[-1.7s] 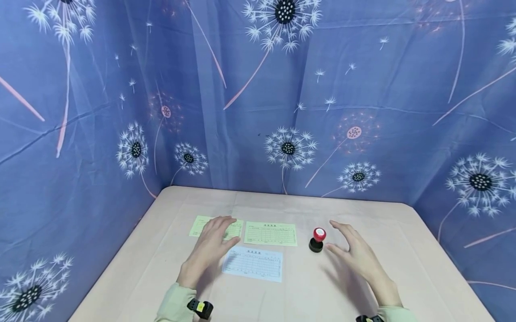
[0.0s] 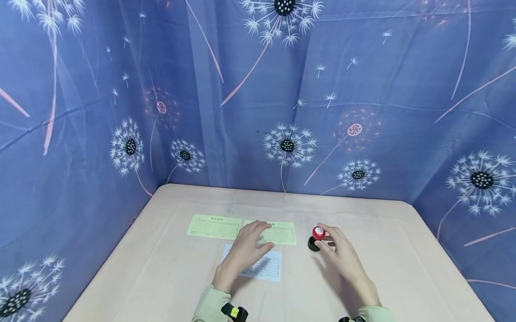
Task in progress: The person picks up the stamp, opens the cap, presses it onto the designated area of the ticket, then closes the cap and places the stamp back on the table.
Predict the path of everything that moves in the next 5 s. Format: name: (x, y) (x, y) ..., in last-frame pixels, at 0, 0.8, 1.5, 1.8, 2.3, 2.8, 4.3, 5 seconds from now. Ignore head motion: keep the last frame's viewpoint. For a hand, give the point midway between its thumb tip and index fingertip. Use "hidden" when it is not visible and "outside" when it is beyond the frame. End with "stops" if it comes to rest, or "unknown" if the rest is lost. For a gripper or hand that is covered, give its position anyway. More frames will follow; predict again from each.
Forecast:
round black stamp cap: (314, 246) (314, 246) (313, 247) (313, 246) (311, 246) (308, 244) (301, 244) (298, 244)
left hand: (275, 235) (279, 239) (285, 241) (287, 241) (289, 241) (290, 241) stops

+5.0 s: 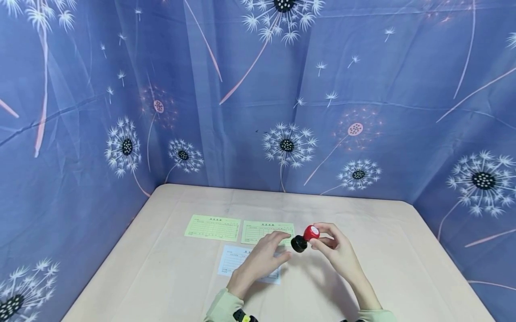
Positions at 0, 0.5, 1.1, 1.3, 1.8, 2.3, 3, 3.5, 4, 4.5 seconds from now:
red-handled stamp: (308, 236) (307, 236) (303, 238) (303, 238) (304, 239) (307, 238) (309, 237) (318, 232) stops
left hand: (293, 243) (295, 245) (297, 245) (298, 246) (299, 246) (303, 246) (304, 242) (304, 243) (300, 247) (301, 249)

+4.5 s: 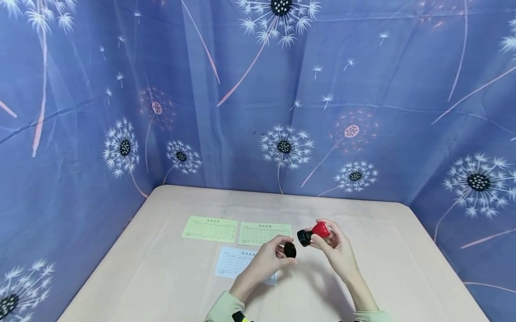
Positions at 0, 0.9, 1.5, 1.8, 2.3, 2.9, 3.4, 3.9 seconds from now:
round black stamp cap: (289, 250) (293, 246) (299, 246) (303, 247) (309, 250) (310, 253) stops
left hand: (297, 250) (299, 246) (305, 248) (309, 249) (314, 253) (314, 255) (314, 254) (303, 245)

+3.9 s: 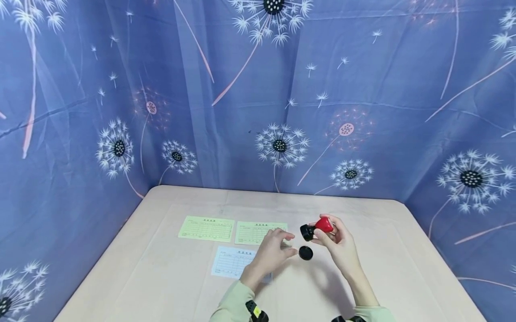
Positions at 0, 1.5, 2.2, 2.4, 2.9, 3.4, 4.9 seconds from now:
left hand: (299, 243) (248, 233) (247, 234) stops

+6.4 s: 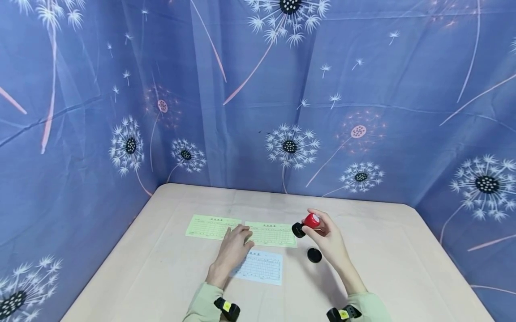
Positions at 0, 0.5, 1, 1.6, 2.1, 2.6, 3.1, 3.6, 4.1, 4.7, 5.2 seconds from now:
red-handled stamp: (308, 224) (304, 223) (303, 223) (299, 225) (297, 226) (294, 228) (290, 229) (288, 230) stops
right hand: (308, 219) (303, 218) (302, 216) (298, 218) (296, 220) (293, 222) (289, 224) (287, 226) (285, 225) (286, 226) (285, 229)

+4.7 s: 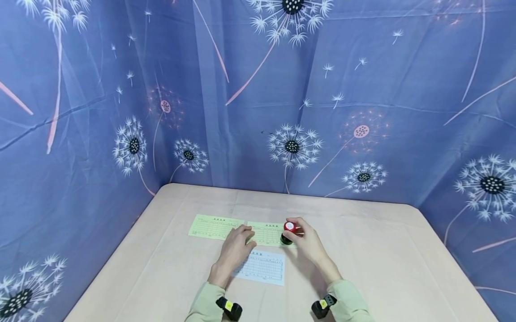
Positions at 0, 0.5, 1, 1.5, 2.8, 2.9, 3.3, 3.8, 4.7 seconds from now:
right hand: (288, 226) (288, 229) (288, 228) (288, 229) (288, 229) (288, 229) (288, 228) (289, 228) (296, 219)

